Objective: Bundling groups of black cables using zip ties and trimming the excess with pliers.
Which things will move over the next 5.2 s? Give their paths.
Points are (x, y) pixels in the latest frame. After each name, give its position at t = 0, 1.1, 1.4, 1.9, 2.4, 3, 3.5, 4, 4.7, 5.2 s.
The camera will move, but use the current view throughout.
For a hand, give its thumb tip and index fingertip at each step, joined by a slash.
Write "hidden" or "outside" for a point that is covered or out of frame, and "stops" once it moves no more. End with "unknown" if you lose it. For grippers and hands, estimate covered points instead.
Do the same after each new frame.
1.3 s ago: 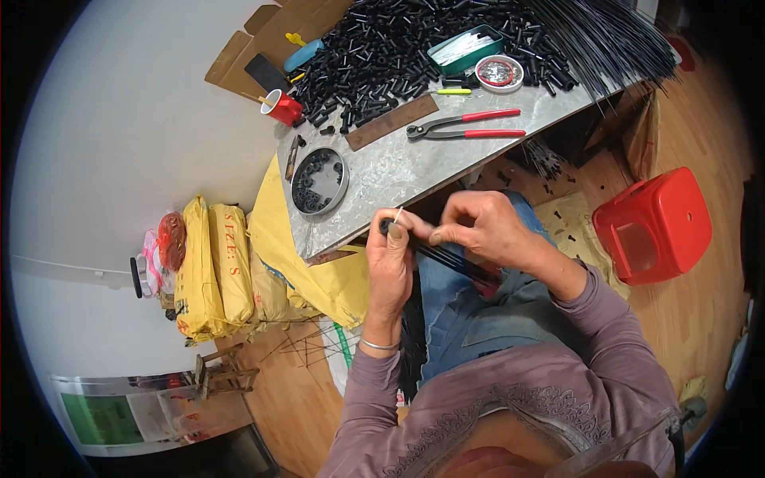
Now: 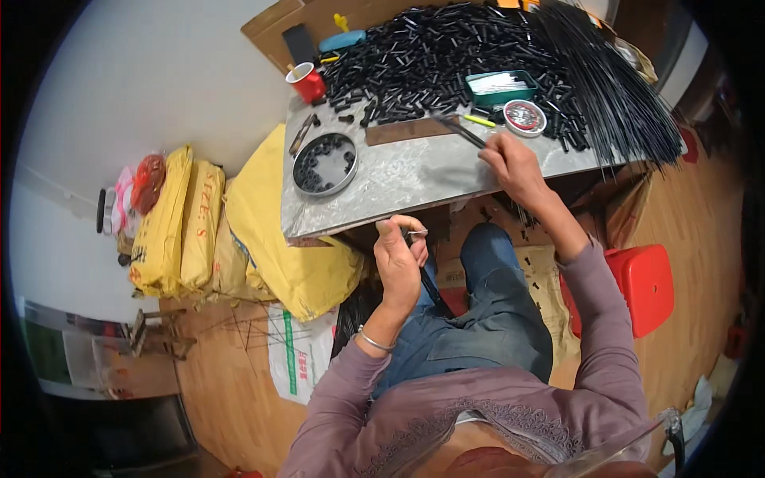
red-handled cutting pliers: (476, 141) (468, 253) (469, 276) (472, 278) (465, 278) (469, 290) (525, 139) (513, 109) (516, 103) (517, 111)
left hand: (382, 220)/(424, 232) (389, 221)/(430, 238) (389, 224)/(431, 243) (394, 226)/(430, 251) (390, 228)/(432, 256) (389, 226)/(430, 255) (390, 221)/(428, 247) (383, 211)/(423, 237) (385, 214)/(425, 238) (387, 215)/(432, 236)
right hand: (482, 161)/(498, 156) (484, 283)/(486, 269) (494, 307)/(490, 303) (501, 311)/(491, 305) (475, 291)/(471, 304) (470, 302)/(479, 332) (538, 150)/(535, 141) (524, 116)/(526, 115) (527, 115)/(529, 111) (529, 122)/(534, 122)

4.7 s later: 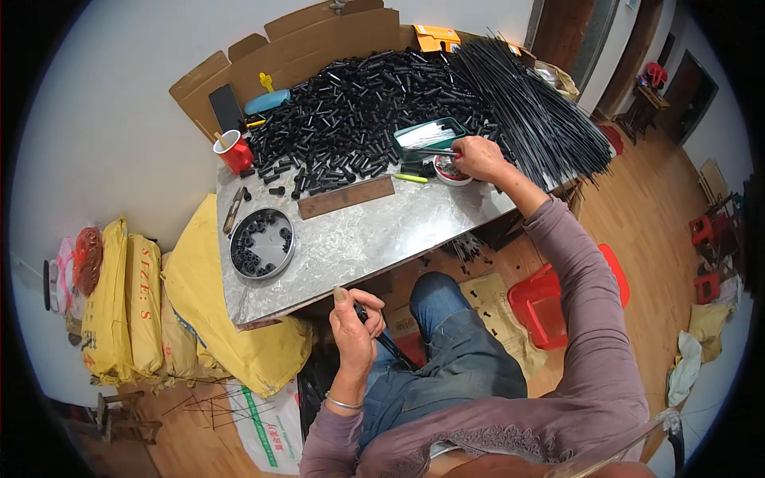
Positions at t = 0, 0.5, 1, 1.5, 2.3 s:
red-handled cutting pliers: (447, 152) (448, 160) (449, 142) (445, 159) (386, 275)
left hand: (334, 290)/(377, 306) (337, 292)/(384, 303) (337, 302)/(389, 303) (367, 316)/(396, 292) (345, 316)/(360, 288)
right hand: (458, 161)/(459, 157) (460, 168)/(465, 166) (451, 155)/(455, 155) (439, 177)/(448, 182) (370, 296)/(373, 308)

